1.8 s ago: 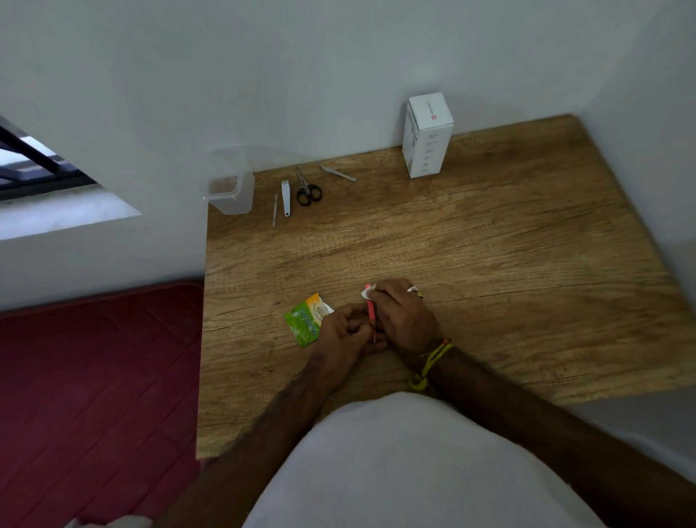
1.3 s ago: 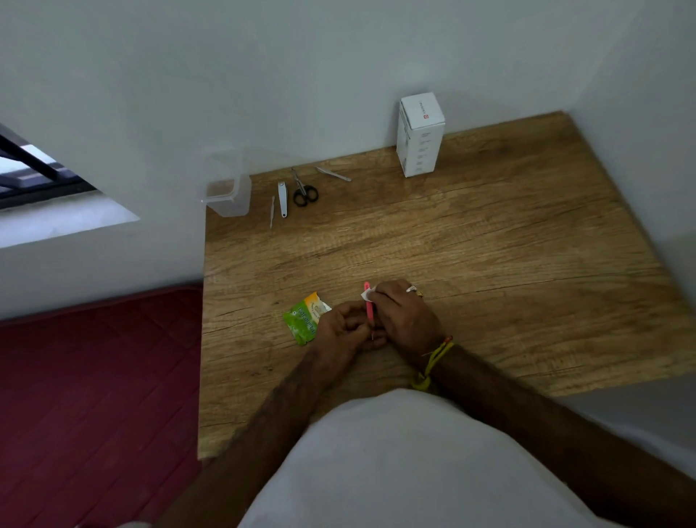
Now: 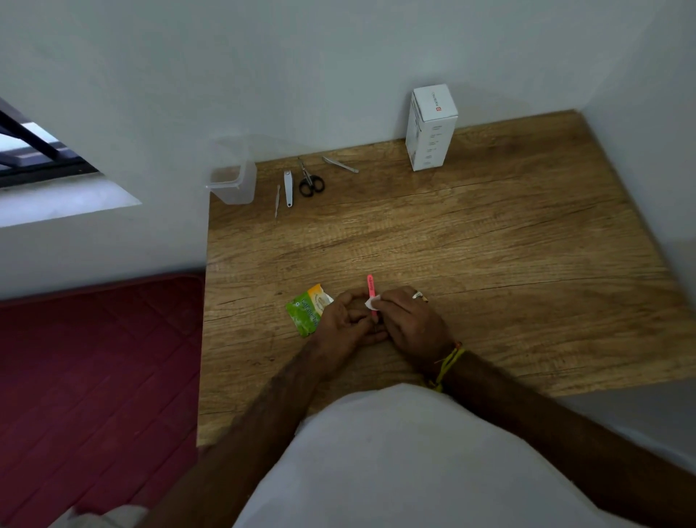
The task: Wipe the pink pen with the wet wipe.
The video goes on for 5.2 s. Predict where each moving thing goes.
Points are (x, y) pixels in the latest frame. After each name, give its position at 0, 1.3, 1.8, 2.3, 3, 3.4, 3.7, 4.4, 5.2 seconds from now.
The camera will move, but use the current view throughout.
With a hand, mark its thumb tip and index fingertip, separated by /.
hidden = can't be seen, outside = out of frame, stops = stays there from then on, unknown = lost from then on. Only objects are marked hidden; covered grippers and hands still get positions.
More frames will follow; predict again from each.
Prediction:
small white wet wipe: (372, 304) (374, 325) (376, 329) (393, 309) (387, 302) (390, 299) (388, 302) stops
left hand: (378, 319)/(377, 296) (370, 300)/(372, 301) (368, 298)/(370, 297) (369, 294)/(371, 294) (370, 287)/(368, 282) (370, 291)/(368, 286) (373, 292)/(370, 287) (375, 293)/(372, 288) (370, 288)/(363, 287)
right hand: (383, 311)/(372, 300) (381, 324)/(376, 317) (383, 329)/(376, 321) (404, 313)/(395, 304) (393, 304)/(390, 297) (392, 299)/(393, 297) (392, 305)/(390, 299) stops

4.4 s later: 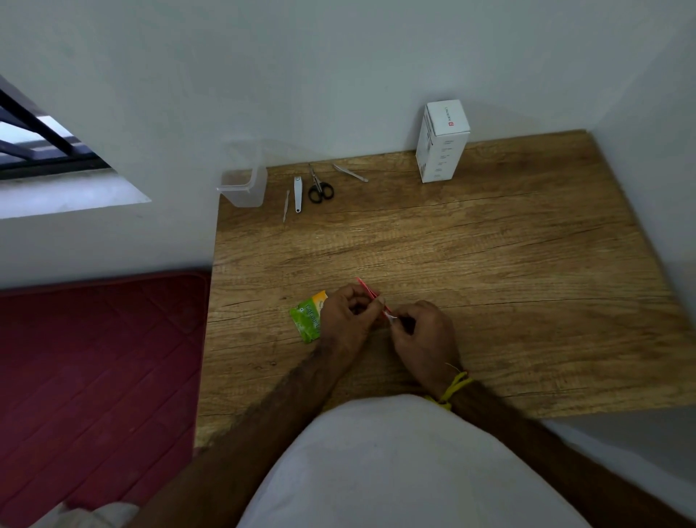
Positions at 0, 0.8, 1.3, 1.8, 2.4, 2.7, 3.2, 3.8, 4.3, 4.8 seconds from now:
pink pen-like tool: (376, 299) (378, 304) (376, 306) (375, 307) (369, 305) (366, 302) (371, 310) (376, 320) (376, 326) (376, 332)
small white wet wipe: (391, 317) (392, 316) (386, 314) (390, 322) (384, 329) (404, 304) (378, 317) (383, 327) (379, 328) (379, 334)
left hand: (380, 303)/(377, 297) (375, 297)/(368, 296) (374, 300)/(362, 300) (372, 297)/(360, 298) (363, 291)/(353, 290) (359, 290)/(355, 283) (370, 299)/(368, 289) (378, 301)/(378, 293) (380, 300)/(380, 303) (380, 302)/(382, 306)
right hand: (392, 317)/(391, 309) (393, 314)/(390, 309) (389, 314)/(385, 308) (391, 319)/(389, 318) (389, 325)/(391, 327) (412, 304)/(410, 298) (386, 322)/(384, 311) (391, 334)/(379, 325) stops

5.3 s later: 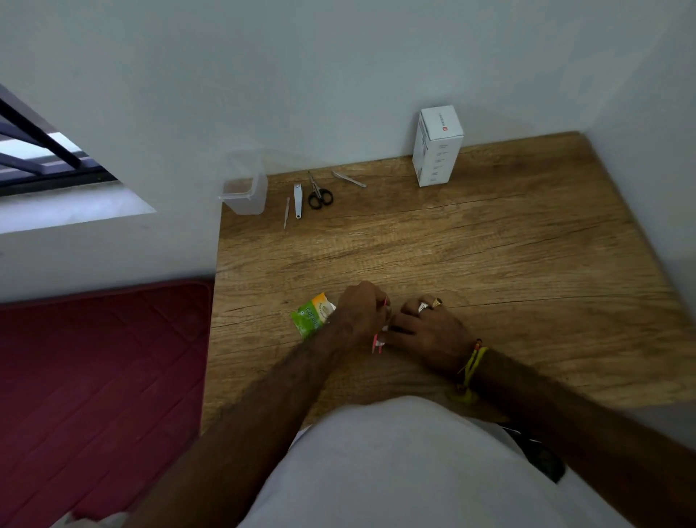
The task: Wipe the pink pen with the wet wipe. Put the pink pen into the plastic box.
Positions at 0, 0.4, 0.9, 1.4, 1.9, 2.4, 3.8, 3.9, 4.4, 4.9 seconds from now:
pink pen-like tool: (380, 335) (375, 332) (366, 304) (357, 326) (347, 315) (275, 242) (237, 179) stops
small white wet wipe: (381, 342) (378, 342) (393, 282) (374, 276) (366, 273) (338, 238) (342, 219) stops
left hand: (384, 306)/(385, 313) (382, 303)/(384, 305) (364, 287)/(364, 282) (355, 309)/(356, 312) (342, 303)/(338, 285) (282, 241)/(270, 219) (266, 215)/(241, 205) (267, 209)/(209, 193) (264, 201)/(208, 186) (266, 204)/(214, 201)
right hand: (391, 340)/(378, 334) (388, 353)/(373, 345) (402, 284)/(392, 278) (380, 277)/(374, 272) (373, 274)/(368, 271) (339, 235)/(344, 234) (340, 216)/(345, 216) (340, 216)/(346, 217) stops

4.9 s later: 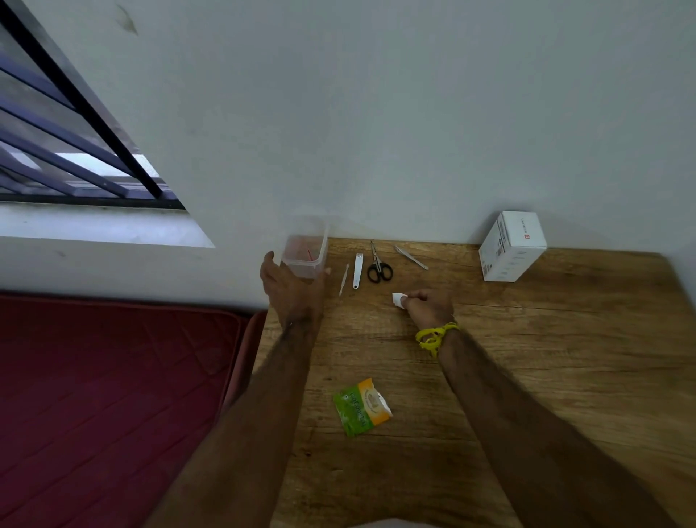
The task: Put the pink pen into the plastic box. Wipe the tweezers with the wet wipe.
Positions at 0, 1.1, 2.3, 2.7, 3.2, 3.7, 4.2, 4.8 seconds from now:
small white wet wipe: (399, 299) (399, 301) (428, 388) (424, 395) (426, 394) (427, 400) (426, 407) (427, 412)
thin metal tweezers: (344, 280) (345, 279) (428, 409) stops
left hand: (328, 273)/(279, 260) (344, 295)/(343, 296) (428, 429)/(430, 423) (424, 434)/(428, 427) (423, 434)/(427, 427) (425, 433)/(429, 426) (428, 434)/(429, 428) (431, 434)/(425, 400)
right hand: (404, 299)/(405, 295) (403, 299)/(405, 295) (439, 398)/(433, 384) (435, 402)/(426, 388) (435, 404)/(426, 389) (436, 409)/(429, 396) (438, 418)/(430, 404) (440, 423)/(428, 407)

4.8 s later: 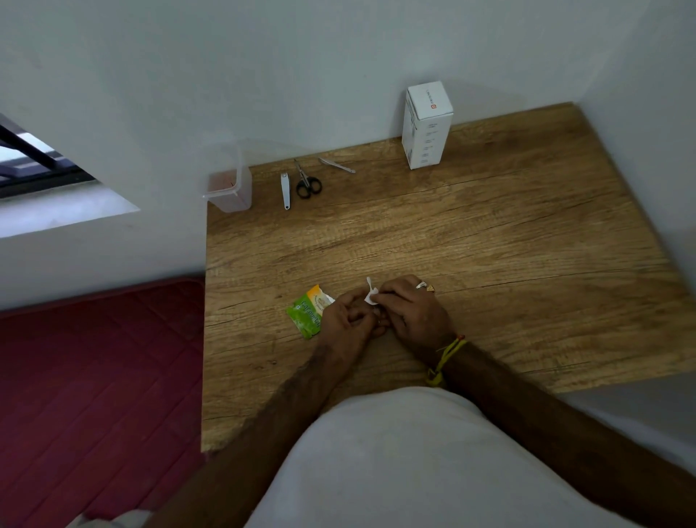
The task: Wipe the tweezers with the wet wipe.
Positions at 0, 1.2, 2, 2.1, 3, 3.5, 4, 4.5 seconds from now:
small white wet wipe: (371, 297) (374, 308) (379, 323) (379, 322) (395, 281) (382, 278) (370, 293) (370, 290)
left hand: (378, 314)/(370, 289) (372, 300)/(373, 292) (374, 296)/(371, 296) (374, 296)/(371, 295) (374, 303)/(377, 300) (370, 305)/(377, 295) (376, 308)/(380, 300) (375, 310)/(377, 304)
right hand: (383, 302)/(372, 294) (386, 312)/(376, 302) (390, 324)/(382, 317) (391, 324)/(383, 317) (403, 287)/(394, 277) (393, 284)/(386, 273) (381, 298)/(372, 288) (379, 298)/(372, 286)

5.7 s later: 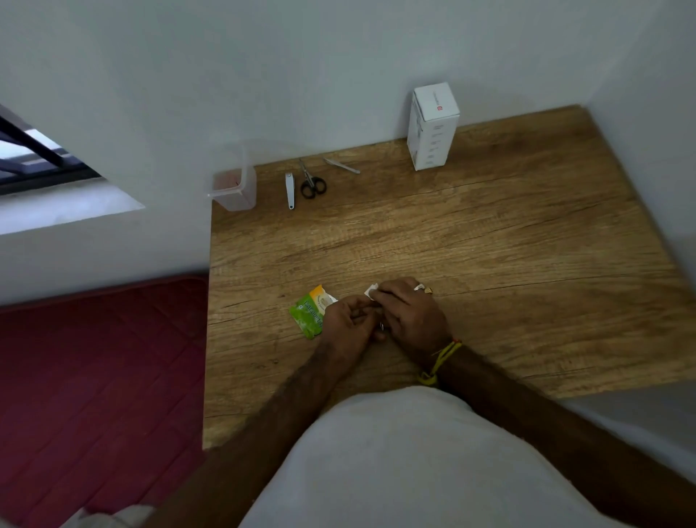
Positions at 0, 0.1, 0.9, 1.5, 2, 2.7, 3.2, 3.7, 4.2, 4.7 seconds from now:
small white wet wipe: (371, 291) (373, 292) (378, 302) (377, 313) (382, 321) (385, 329) (386, 331) (386, 328) (386, 326) (402, 301)
left hand: (376, 315)/(380, 309) (377, 315)/(379, 307) (380, 317)/(380, 291) (378, 291)/(373, 295) stops
right hand: (384, 300)/(375, 288) (385, 301)/(376, 288) (393, 309)/(382, 298) (388, 317)/(381, 309) (392, 324)/(386, 317) (395, 331)/(386, 323) (395, 335)/(386, 326) (394, 331)/(386, 322) (399, 325)/(390, 315) (414, 306)/(404, 295)

